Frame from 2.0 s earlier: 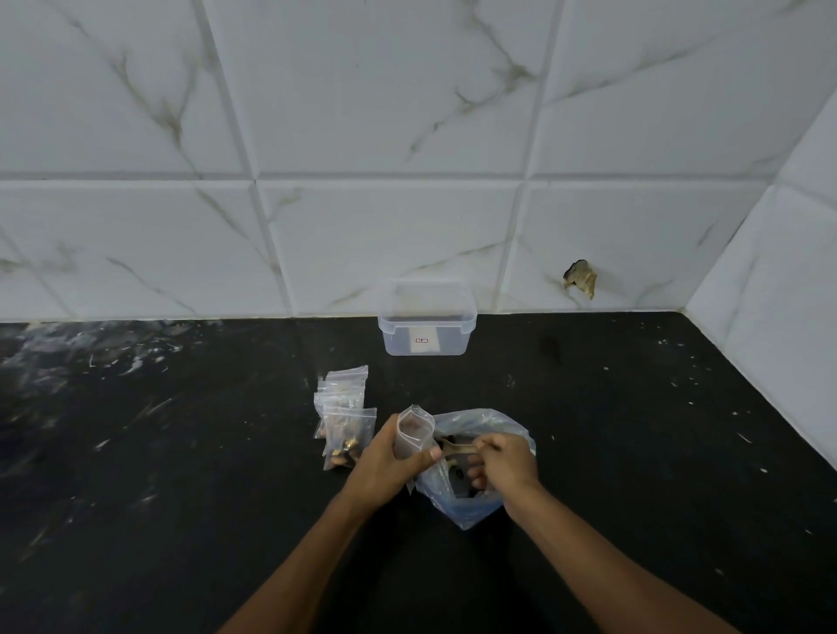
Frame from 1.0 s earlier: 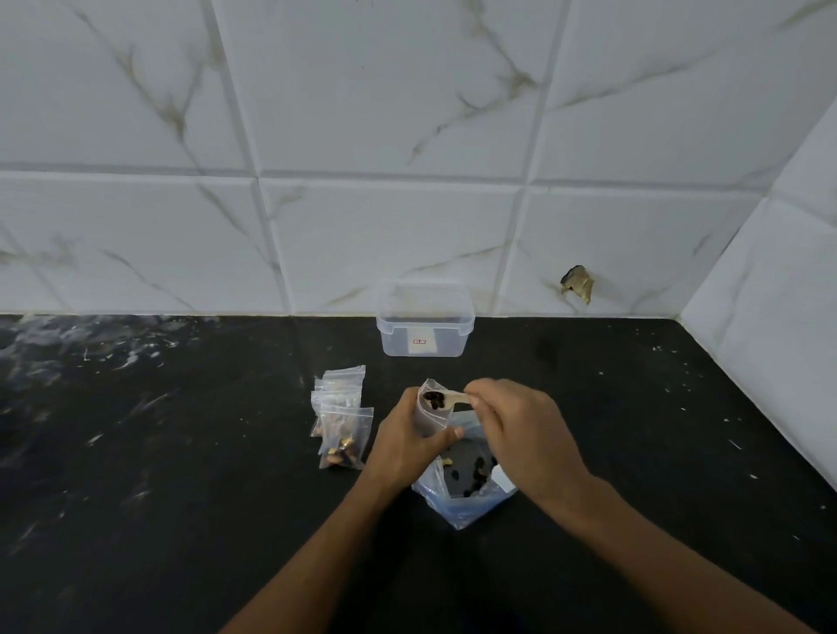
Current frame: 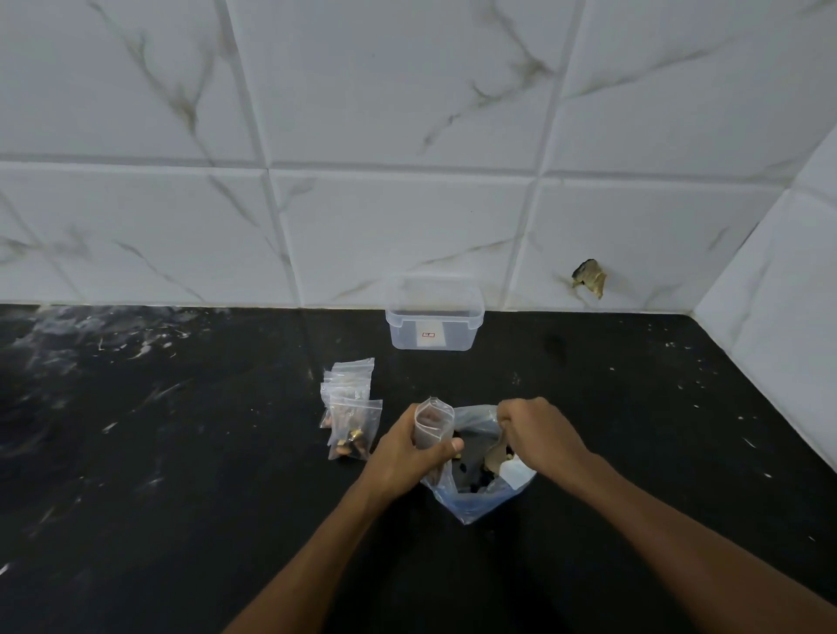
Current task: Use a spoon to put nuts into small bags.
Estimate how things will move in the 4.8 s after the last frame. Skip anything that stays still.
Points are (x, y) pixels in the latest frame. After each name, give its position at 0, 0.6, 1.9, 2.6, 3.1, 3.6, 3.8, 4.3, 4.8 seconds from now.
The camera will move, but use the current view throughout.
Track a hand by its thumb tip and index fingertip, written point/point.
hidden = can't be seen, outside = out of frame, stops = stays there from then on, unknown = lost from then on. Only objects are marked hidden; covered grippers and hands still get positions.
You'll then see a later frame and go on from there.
wooden spoon: (498, 452) (496, 433) (498, 421) (461, 387) (498, 438) (465, 442) (466, 441) (495, 424) (471, 381)
small clear zip bag: (433, 427) (421, 420) (414, 407) (442, 400) (418, 418) (429, 426) (426, 425) (415, 410) (437, 404)
left hand: (462, 442)/(446, 412) (447, 430)/(435, 409) (445, 418)/(428, 393) (475, 419)/(450, 384) (447, 427)/(430, 404) (458, 438)/(441, 413) (453, 436)/(438, 412) (445, 422)/(427, 398) (468, 419)/(445, 388)
right hand: (509, 426)/(504, 428) (524, 418)/(516, 432) (531, 425)/(517, 422) (480, 416)/(473, 401) (525, 426)/(519, 441) (480, 439)/(465, 445) (484, 440)/(469, 438) (525, 428)/(512, 426) (500, 376)/(485, 376)

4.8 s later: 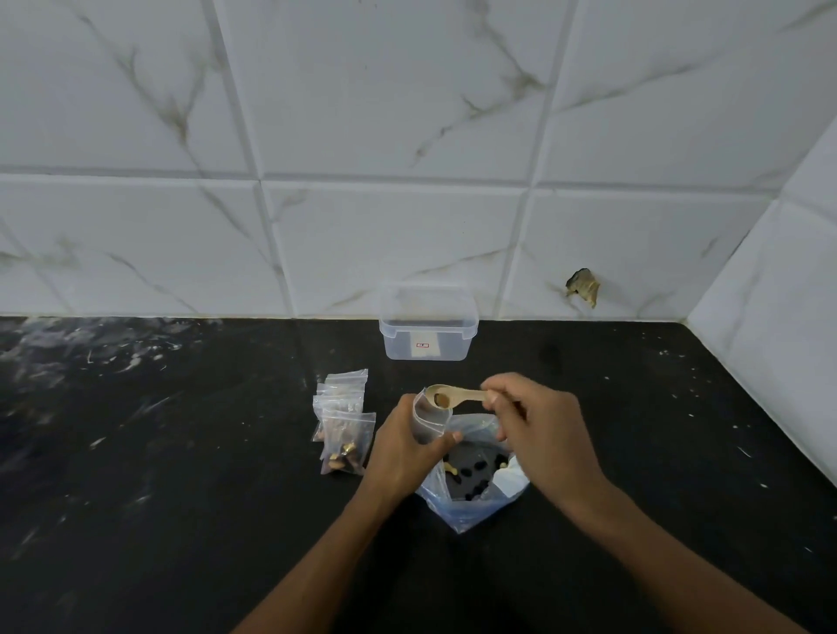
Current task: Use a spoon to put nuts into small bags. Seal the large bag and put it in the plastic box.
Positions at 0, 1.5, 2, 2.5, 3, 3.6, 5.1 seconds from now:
wooden spoon: (464, 395) (474, 479) (474, 479) (474, 479) (474, 479) (474, 479) (459, 588)
small clear zip bag: (430, 417) (421, 442) (410, 460) (386, 502) (352, 500) (332, 460) (335, 459)
left hand: (462, 433)/(439, 401) (404, 413)/(412, 403) (404, 423)/(411, 423) (369, 467)/(381, 471) (329, 477)/(338, 479) (310, 439)/(321, 437) (404, 463)/(406, 455)
right hand: (493, 390)/(478, 390) (446, 417)/(439, 425) (420, 425)/(411, 429) (419, 470)/(414, 473) (381, 469)/(381, 473) (367, 443)/(359, 435) (489, 583)/(477, 568)

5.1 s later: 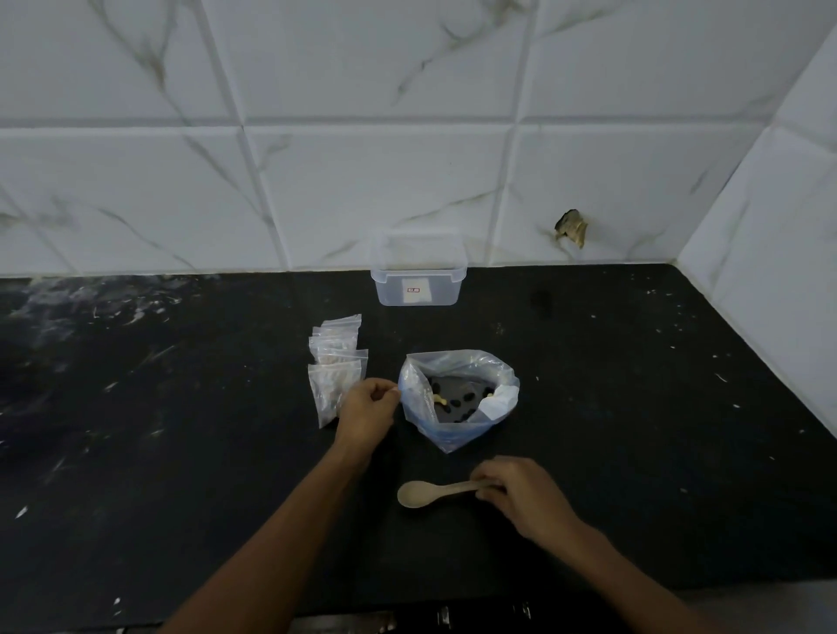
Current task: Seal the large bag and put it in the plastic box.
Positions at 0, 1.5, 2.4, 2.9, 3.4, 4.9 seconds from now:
large zip bag with blue seal: (458, 397) (466, 382) (472, 383) (465, 361) (470, 356) (479, 341)
left hand: (394, 390)/(396, 385) (397, 364)/(396, 368) (423, 375)/(421, 369) (414, 365)/(423, 356) (407, 367)/(402, 363) (415, 338)/(417, 340)
right hand: (473, 489)/(463, 478) (531, 383)/(534, 384) (532, 360)/(530, 362) (517, 364)/(509, 358) (548, 355)/(548, 358) (532, 358)/(536, 356)

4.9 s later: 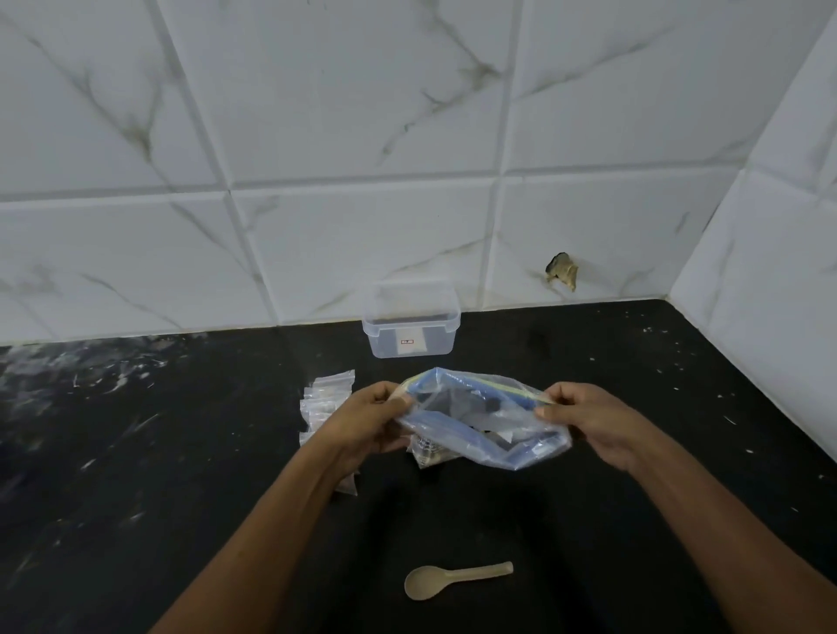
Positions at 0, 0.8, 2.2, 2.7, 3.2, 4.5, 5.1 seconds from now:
left hand: (410, 402)/(413, 404) (408, 405)/(415, 407) (405, 382)/(408, 372) (393, 360)/(393, 366) (402, 361)/(401, 366) (438, 345)/(426, 323) (466, 341)/(467, 313)
right hand: (535, 418)/(538, 416) (548, 405)/(549, 403) (578, 371)/(576, 365) (565, 384)/(561, 377) (557, 379)/(568, 351) (434, 337)/(430, 333) (546, 385)/(542, 376)

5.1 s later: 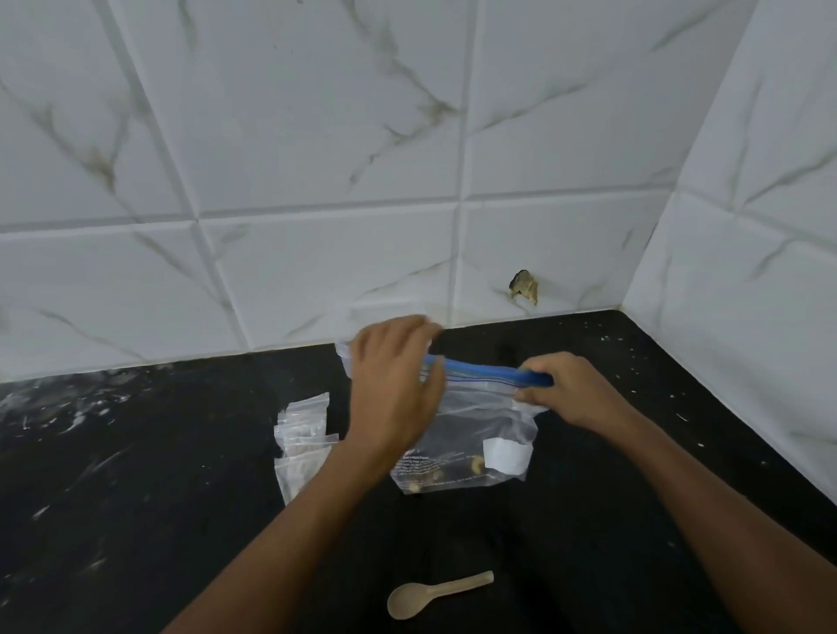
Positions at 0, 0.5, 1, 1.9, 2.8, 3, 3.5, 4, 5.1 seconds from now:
large zip bag with blue seal: (466, 429) (464, 433) (470, 421) (461, 412) (468, 462) (466, 471) (466, 469) (474, 455) (555, 435)
left hand: (436, 356)/(437, 330) (518, 370)/(519, 366) (525, 339)/(520, 339) (387, 411)/(390, 389) (395, 428)/(396, 416) (391, 454)/(392, 425) (391, 456)/(386, 426) (388, 439)/(390, 445) (460, 430)/(461, 410)
right hand: (513, 394)/(510, 386) (514, 454)/(515, 421) (515, 469)/(518, 457) (536, 395)/(526, 393) (538, 426)/(536, 400) (534, 459)/(535, 433) (539, 450)/(537, 430) (544, 439)/(542, 426) (639, 426)/(643, 401)

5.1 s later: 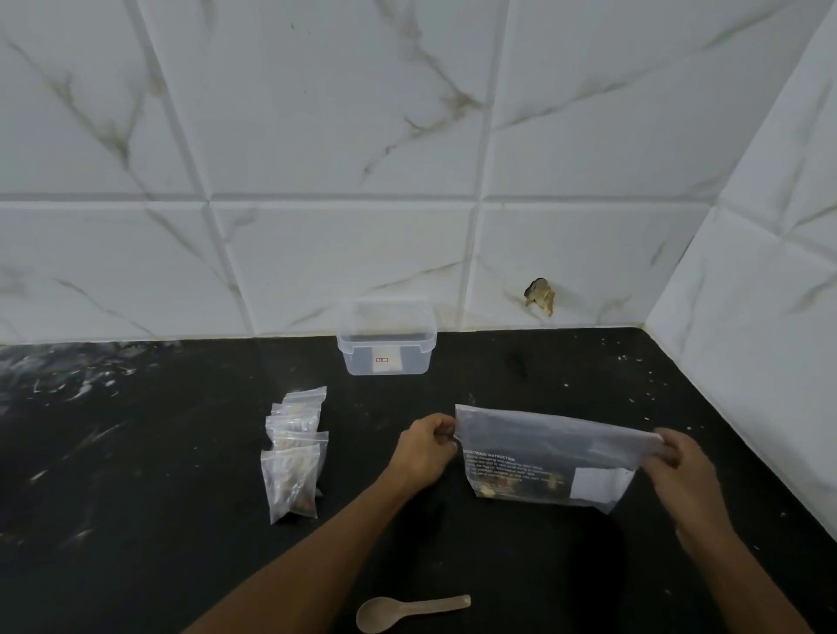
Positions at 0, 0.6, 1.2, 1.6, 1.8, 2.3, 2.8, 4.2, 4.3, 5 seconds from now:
large zip bag with blue seal: (552, 459) (554, 452) (554, 452) (554, 452) (554, 452) (554, 452) (543, 458) (492, 362) (450, 345) (388, 356)
clear plastic box: (386, 341) (386, 341) (382, 331) (385, 363) (387, 380) (389, 390) (394, 402) stops
left hand: (452, 442)/(457, 421) (338, 343)/(342, 339) (345, 343)/(352, 346) (339, 375)/(350, 374) (339, 387)/(352, 391) (353, 390)/(342, 388) (462, 434)/(441, 398) (405, 339)/(414, 345) (368, 325)/(376, 331) (336, 353)/(332, 344)
right hand: (645, 461)/(653, 433) (474, 318)/(466, 322) (423, 313)/(423, 328) (428, 323)/(429, 353) (429, 344)/(428, 370) (431, 344)/(438, 359) (638, 418)/(662, 387) (589, 350)/(588, 341) (547, 327)/(547, 317) (445, 349)/(446, 332)

